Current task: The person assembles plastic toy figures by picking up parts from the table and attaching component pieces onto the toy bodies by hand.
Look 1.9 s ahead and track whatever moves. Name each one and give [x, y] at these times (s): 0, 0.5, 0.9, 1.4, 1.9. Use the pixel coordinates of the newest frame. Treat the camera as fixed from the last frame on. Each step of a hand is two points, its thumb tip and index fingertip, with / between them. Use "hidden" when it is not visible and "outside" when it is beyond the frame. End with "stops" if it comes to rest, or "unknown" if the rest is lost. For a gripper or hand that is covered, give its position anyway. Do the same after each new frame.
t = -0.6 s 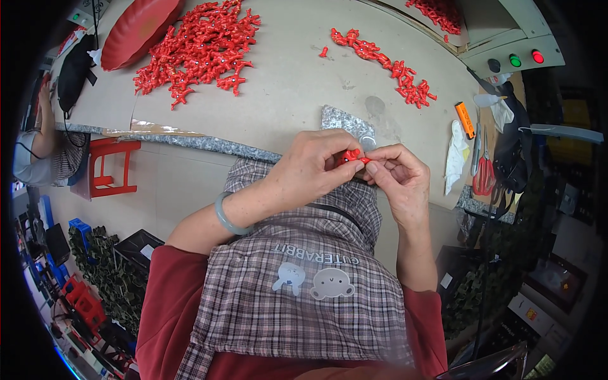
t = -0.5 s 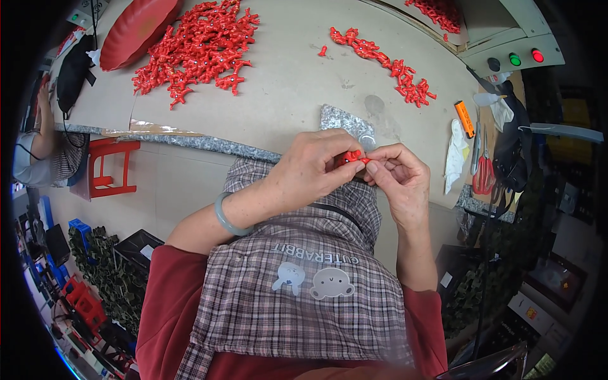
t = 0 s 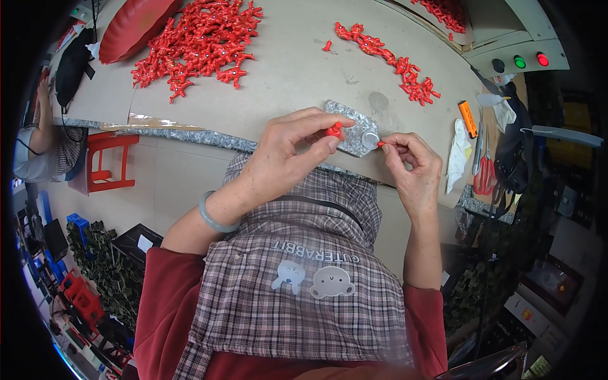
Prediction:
red plastic toy figure body: [334, 131] [334, 131] [339, 134] [344, 139] [348, 139]
left hand: [335, 140]/[348, 122] [334, 143]/[343, 124] [336, 146]/[347, 128] [338, 147]/[354, 130] [345, 148]/[353, 130]

